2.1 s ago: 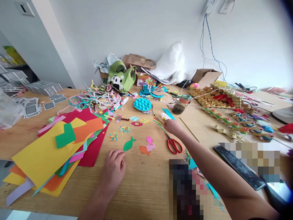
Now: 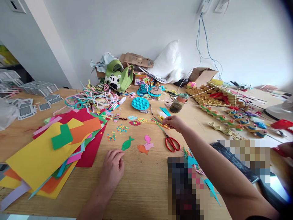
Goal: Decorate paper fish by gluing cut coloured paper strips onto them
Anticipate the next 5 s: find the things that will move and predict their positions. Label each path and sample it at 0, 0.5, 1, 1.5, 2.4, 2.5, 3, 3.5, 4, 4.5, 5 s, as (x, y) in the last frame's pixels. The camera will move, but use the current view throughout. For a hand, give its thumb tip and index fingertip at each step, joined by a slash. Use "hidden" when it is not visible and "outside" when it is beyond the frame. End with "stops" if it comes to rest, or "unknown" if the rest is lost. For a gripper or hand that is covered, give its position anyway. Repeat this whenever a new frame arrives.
green paper fish: (127, 144) (127, 144) (127, 145) (128, 162) (124, 168) stops
yellow paper strip: (161, 122) (142, 134) (142, 146) (136, 177) (136, 193) (136, 195) (141, 199) (135, 198) (134, 203) (133, 209) (131, 217)
left hand: (119, 158)/(126, 154) (121, 159)/(125, 151) (123, 160)/(126, 154) (121, 177)/(126, 171) (121, 182)/(128, 173) (122, 182)/(128, 174) (126, 186)/(133, 176) (116, 188)/(122, 177) (117, 188)/(122, 177) (116, 188)/(122, 177) (110, 189)/(118, 181)
right hand: (160, 122)/(163, 124) (142, 137)/(145, 138) (141, 150)/(144, 152) (134, 180)/(138, 181) (134, 196)/(137, 201) (135, 197)/(138, 202) (141, 204)/(143, 208) (142, 201)/(135, 200) (145, 196)/(137, 196) (149, 204)/(142, 204) (139, 219)/outside

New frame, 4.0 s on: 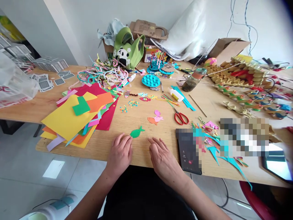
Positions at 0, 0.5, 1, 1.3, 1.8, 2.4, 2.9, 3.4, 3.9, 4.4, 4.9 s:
green paper fish: (136, 133) (136, 133) (136, 133) (136, 133) (136, 133) (136, 133) (136, 133) (141, 137) (151, 143) stops
yellow paper strip: (146, 154) (146, 157) (145, 160) (144, 161) (154, 164) (156, 164) (155, 164) (155, 165) (157, 165) (158, 149) (151, 145)
left hand: (131, 146)/(134, 139) (130, 146)/(134, 139) (126, 145)/(132, 139) (137, 159)/(139, 152) (109, 168)/(110, 169) (131, 150)/(132, 139) (133, 150)/(134, 140) (137, 152)/(138, 143) (146, 158)/(148, 149) stops
right hand: (155, 152)/(148, 152) (158, 157)/(152, 156) (152, 163)/(149, 164) (147, 164)/(147, 169) (156, 167)/(155, 171) (160, 166)/(157, 171) (159, 167)/(156, 172) (159, 167)/(157, 173) (160, 167)/(159, 172) (161, 152)/(160, 156) (153, 148)/(153, 150)

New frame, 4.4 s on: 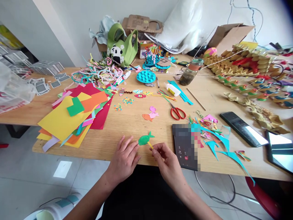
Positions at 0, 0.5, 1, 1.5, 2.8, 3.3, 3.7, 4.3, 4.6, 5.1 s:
yellow paper strip: (151, 145) (144, 142) (144, 141) (158, 123) (150, 131) (152, 130) (162, 127) (145, 150) (148, 151) (143, 146)
left hand: (139, 155)/(141, 147) (139, 155)/(141, 146) (138, 155)/(140, 146) (138, 154)/(141, 147) (131, 148)/(133, 134) (137, 142)/(138, 130) (141, 143)/(141, 135) (144, 145)/(144, 137) (144, 146)/(145, 139) (144, 147)/(145, 140)
right hand: (153, 149)/(153, 152) (146, 145)/(147, 146) (147, 145)/(149, 145) (162, 132)/(154, 129) (153, 134)/(151, 137) (157, 136)/(156, 140) (165, 135)/(161, 137) (150, 157)/(148, 150) (148, 155)/(148, 156) (146, 152)/(146, 156)

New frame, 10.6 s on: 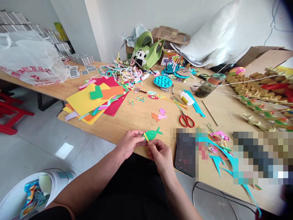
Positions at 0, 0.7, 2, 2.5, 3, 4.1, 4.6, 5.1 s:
left hand: (149, 138)/(150, 135) (149, 136)/(148, 136) (151, 137)/(150, 137) (149, 140)/(149, 140) (149, 141)/(148, 141) (148, 139)/(146, 140) (146, 137)/(144, 138) (144, 128)/(142, 128)
right hand: (148, 141)/(148, 146) (148, 141)/(148, 147) (148, 140)/(152, 147) (148, 141)/(152, 149) (147, 142)/(149, 146) (147, 143)/(150, 148) (146, 143)/(149, 148) (174, 150)/(173, 145)

